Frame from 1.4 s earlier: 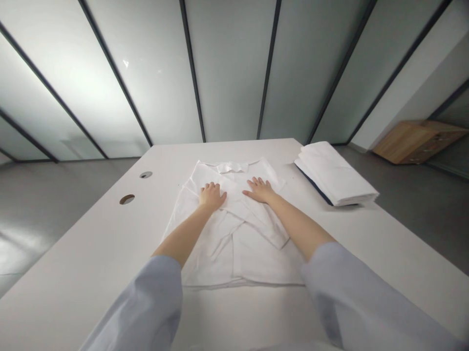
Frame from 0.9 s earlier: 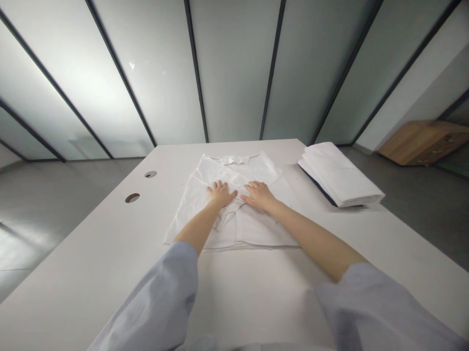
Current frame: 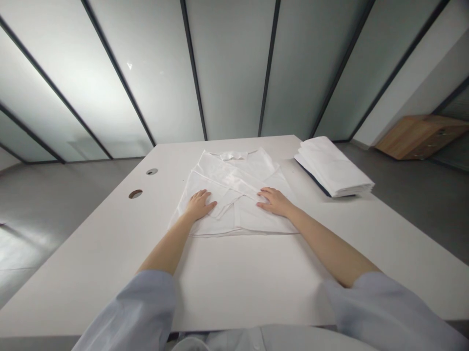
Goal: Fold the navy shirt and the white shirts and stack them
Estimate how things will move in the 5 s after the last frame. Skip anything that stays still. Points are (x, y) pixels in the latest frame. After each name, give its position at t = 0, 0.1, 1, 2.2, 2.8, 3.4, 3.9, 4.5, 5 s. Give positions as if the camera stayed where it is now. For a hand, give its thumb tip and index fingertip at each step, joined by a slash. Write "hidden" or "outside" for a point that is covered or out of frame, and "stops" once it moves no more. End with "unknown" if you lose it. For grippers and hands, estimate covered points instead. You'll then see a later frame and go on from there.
left hand: (215, 202)/(211, 193) (215, 202)/(211, 194) (215, 201)/(212, 205) (228, 214)/(227, 207) (225, 211)/(224, 205) (228, 211)/(225, 209) (231, 222)/(227, 206) (231, 215)/(231, 203) (236, 223)/(234, 212)
right hand: (257, 204)/(256, 195) (257, 204)/(256, 196) (260, 203)/(263, 205) (268, 205)/(258, 199) (259, 209)/(259, 210) (254, 214)/(257, 211) (255, 213)/(254, 209) (249, 215)/(248, 201) (247, 222)/(249, 214)

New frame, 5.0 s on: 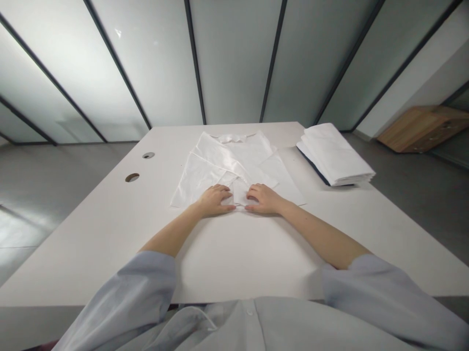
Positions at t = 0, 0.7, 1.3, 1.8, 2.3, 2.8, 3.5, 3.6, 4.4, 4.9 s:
white shirt: (234, 171) (234, 168) (235, 169) (236, 171) (241, 175) (237, 185) (234, 185) (234, 185) (237, 175) (235, 164)
left hand: (234, 208)/(232, 198) (225, 203)/(234, 199) (189, 200)/(201, 192) (170, 191)/(181, 190) (179, 148)/(175, 148) (195, 164)/(191, 157) (195, 168)/(186, 164) (193, 168)/(183, 162) (226, 177)/(218, 168) (232, 176)/(231, 175)
right hand: (245, 208)/(247, 201) (254, 201)/(245, 198) (289, 196)/(275, 189) (321, 188)/(306, 183) (306, 134)/(304, 135) (272, 160)/(275, 155) (265, 161)/(270, 157) (268, 162)/(274, 157) (233, 197)/(229, 186) (236, 171)/(233, 173)

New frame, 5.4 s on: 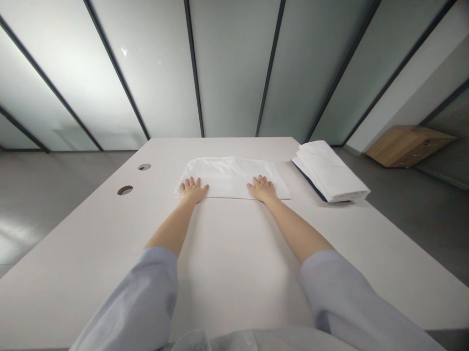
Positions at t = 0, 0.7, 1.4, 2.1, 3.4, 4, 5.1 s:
white shirt: (231, 177) (231, 185) (229, 186) (232, 191) (231, 204) (233, 205) (233, 183)
left hand: (208, 186)/(199, 179) (201, 198)/(199, 188) (226, 218)/(218, 207) (211, 193)/(209, 184) (208, 192)/(208, 181) (207, 184)/(206, 179) (204, 201)/(210, 190)
right hand: (249, 185)/(254, 178) (259, 185)/(261, 177) (243, 191)/(241, 188) (254, 189)/(252, 183) (258, 193)/(251, 183) (262, 183)/(260, 182) (264, 199)/(256, 192)

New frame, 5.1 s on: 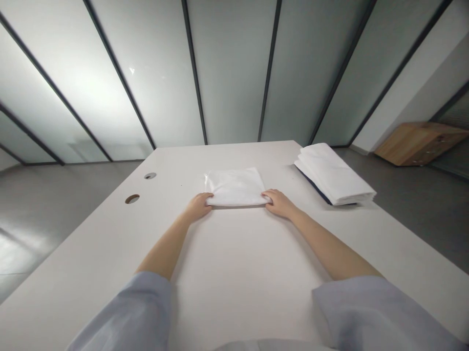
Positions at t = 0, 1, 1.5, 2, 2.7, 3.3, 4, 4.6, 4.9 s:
white shirt: (235, 188) (236, 190) (236, 190) (237, 190) (235, 197) (236, 198) (231, 196) (235, 193) (237, 193)
left hand: (208, 207)/(213, 196) (210, 206)/(212, 199) (209, 203)/(213, 197) (210, 194)/(209, 199) (207, 195)/(205, 197) (233, 191)/(231, 186) (219, 192)/(210, 185) (201, 190)/(199, 187) (201, 191)/(200, 188)
right hand: (267, 204)/(259, 197) (263, 206)/(258, 199) (263, 202)/(259, 197) (266, 192)/(264, 194) (264, 196)/(267, 196) (238, 192)/(237, 187) (237, 193)/(239, 186) (240, 189)/(249, 186) (242, 189)/(255, 189)

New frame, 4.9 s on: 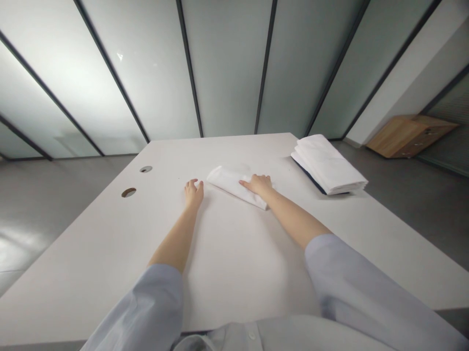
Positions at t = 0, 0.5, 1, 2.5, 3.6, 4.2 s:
white shirt: (234, 185) (239, 189) (252, 190) (327, 157) (332, 156) (332, 156)
left hand: (199, 183)/(198, 181) (200, 184)/(200, 182) (201, 184)/(201, 183) (204, 186)/(204, 186) (212, 190)/(211, 181) unknown
right hand: (239, 182)/(252, 181) (242, 184)/(252, 184) (256, 186)/(259, 186) (335, 155)/(344, 157) (252, 188)/(255, 179) (246, 195)/(253, 183)

